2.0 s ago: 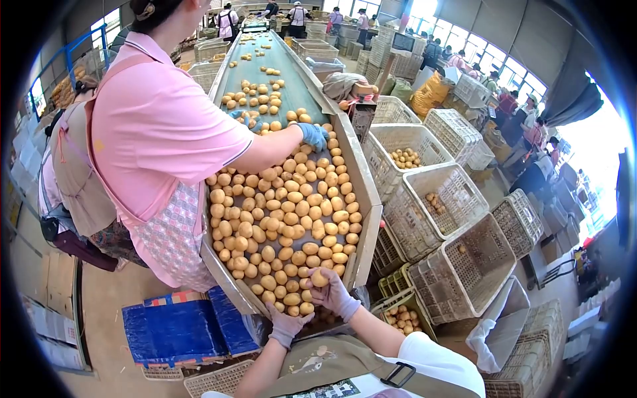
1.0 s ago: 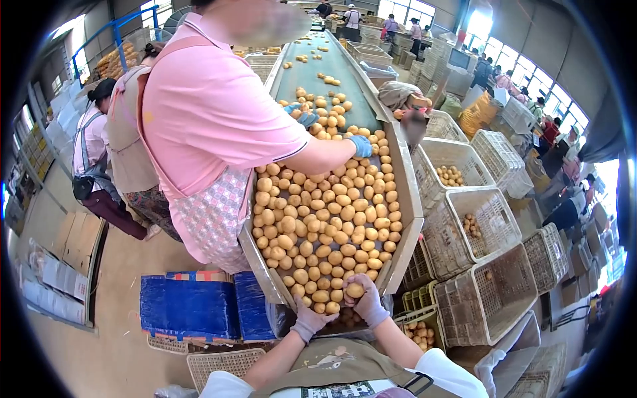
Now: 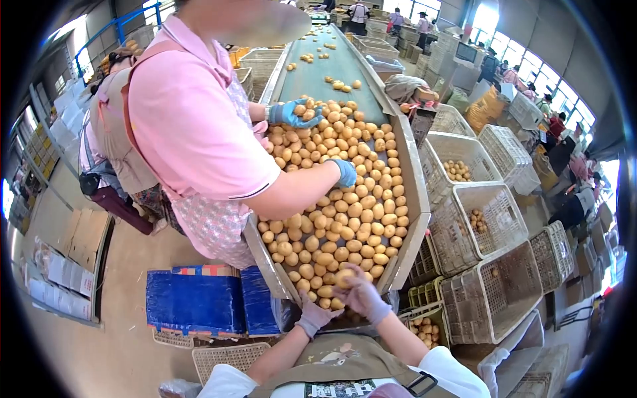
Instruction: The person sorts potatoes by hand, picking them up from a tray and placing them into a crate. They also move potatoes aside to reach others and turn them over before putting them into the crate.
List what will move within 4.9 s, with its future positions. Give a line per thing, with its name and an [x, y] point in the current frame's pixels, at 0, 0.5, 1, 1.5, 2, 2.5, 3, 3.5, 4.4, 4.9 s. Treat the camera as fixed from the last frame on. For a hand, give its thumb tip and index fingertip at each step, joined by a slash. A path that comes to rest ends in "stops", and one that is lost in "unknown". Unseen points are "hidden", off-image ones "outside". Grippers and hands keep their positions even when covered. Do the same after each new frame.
yellow potato: [344, 279] [334, 272] [372, 254] [456, 276] hidden hidden hidden hidden hidden hidden
yellow potato: hidden hidden hidden hidden hidden [359, 237] [363, 231] [384, 257] hidden hidden
right hand: [345, 279]/[346, 265] [336, 280]/[334, 256] [371, 267]/[380, 239] [458, 282]/[458, 274] [457, 297]/[455, 288] [368, 294]/[369, 282] [358, 234]/[372, 220] [381, 266]/[390, 243] [375, 271]/[376, 255] [344, 296]/[343, 283]

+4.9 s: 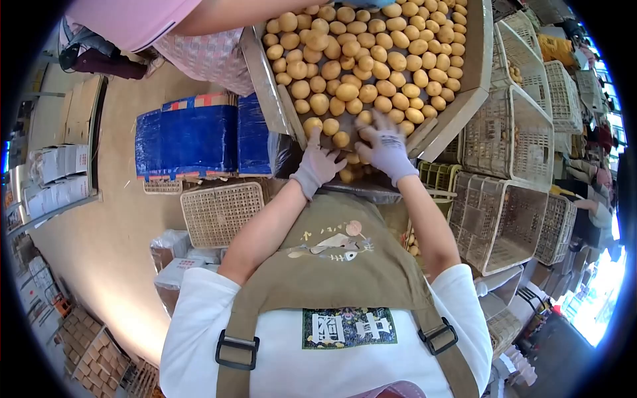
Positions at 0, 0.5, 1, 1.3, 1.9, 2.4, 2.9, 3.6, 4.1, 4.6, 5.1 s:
yellow potato: hidden hidden hidden hidden hidden [388, 116] [380, 123] [517, 114] hidden hidden hidden
left hand: [312, 130]/[333, 135] [310, 125]/[348, 124] [308, 124]/[340, 124] [310, 124]/[344, 119] [309, 121]/[342, 119] [326, 133]/[338, 131] [307, 123]/[335, 127] [311, 120]/[340, 125] [309, 120]/[335, 128] stops
right hand: [360, 147]/[363, 129] [370, 106]/[372, 99] [335, 87]/[335, 71] [342, 83]/[340, 72] [428, 112]/[422, 100] [382, 130]/[386, 111] [373, 142]/[373, 127] [478, 114]/[485, 103] [335, 101]/[335, 83] [485, 175]/[506, 171] [425, 132]/[445, 120]

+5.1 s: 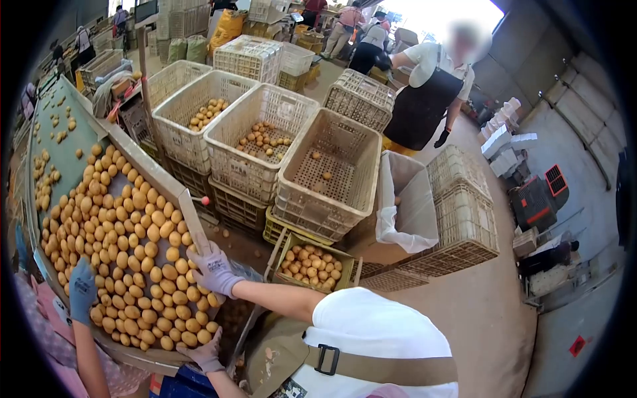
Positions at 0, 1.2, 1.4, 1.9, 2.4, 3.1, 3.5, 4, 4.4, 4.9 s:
left hand: [172, 344]/[190, 326] [175, 345]/[189, 323] [173, 344]/[188, 323] [175, 346]/[189, 323] [177, 346]/[192, 325] [177, 346]/[191, 325] [176, 344]/[189, 323] [176, 345]/[186, 324] [218, 332]/[194, 326] [176, 349]/[187, 324]
right hand: [196, 273]/[190, 250] [198, 270]/[192, 254] [201, 273]/[192, 255] [201, 271]/[191, 254] [201, 273]/[192, 255] [202, 275]/[192, 257] [202, 274]/[191, 255] [202, 275]/[191, 256] [256, 299]/[243, 286] [259, 315]/[250, 319]

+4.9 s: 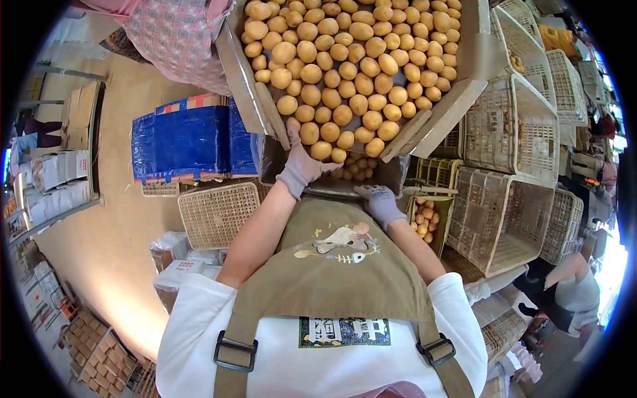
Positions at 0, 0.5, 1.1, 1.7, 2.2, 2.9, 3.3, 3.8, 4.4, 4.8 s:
yellow potato: hidden hidden hidden [352, 56] [363, 64] [431, 156] [488, 245] hidden hidden hidden
right hand: [366, 199]/[355, 188] [359, 207]/[348, 195] [361, 112]/[371, 91] [355, 59]/[355, 47] [365, 72]/[369, 50] [428, 159]/[437, 141] [479, 239]/[494, 233] [409, 179]/[421, 161] [339, 138]/[344, 107] [372, 106]/[377, 85]

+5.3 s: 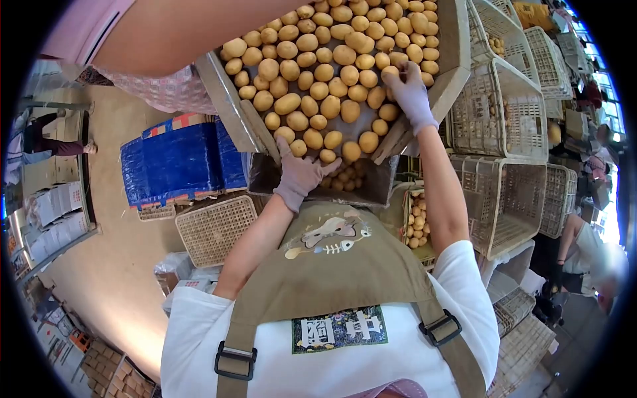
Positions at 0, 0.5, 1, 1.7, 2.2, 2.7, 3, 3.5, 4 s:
yellow potato: [391, 76] [406, 95] [409, 103] hidden hidden hidden hidden hidden hidden
yellow potato: hidden hidden hidden hidden [334, 89] [343, 64] [379, 91] [533, 162] hidden
right hand: [390, 75]/[398, 64] [405, 112]/[409, 77] [425, 94]/[397, 90] [345, 126]/[351, 94] [330, 80]/[328, 71] [349, 72]/[349, 52] [373, 96]/[376, 78] [523, 146]/[553, 141] [382, 62]/[379, 29]

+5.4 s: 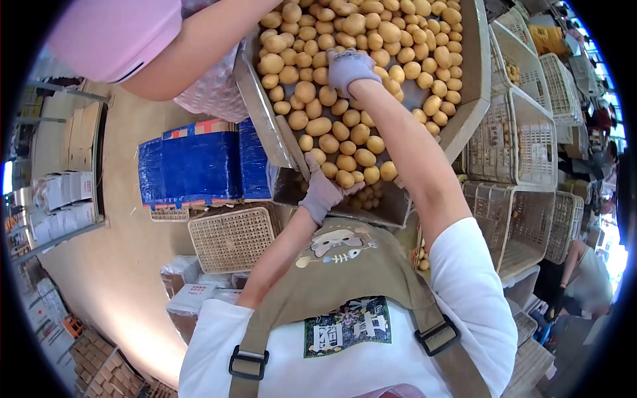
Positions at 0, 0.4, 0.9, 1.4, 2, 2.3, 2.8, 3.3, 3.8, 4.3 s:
pair of yellow potatoes: hidden hidden hidden hidden [412, 82] [457, 132] [608, 256] hidden hidden hidden
right hand: [339, 71]/[333, 53] [374, 98]/[378, 76] [426, 139]/[441, 119] [345, 49]/[349, 38] [403, 88]/[416, 73] [476, 138]/[466, 115] unknown

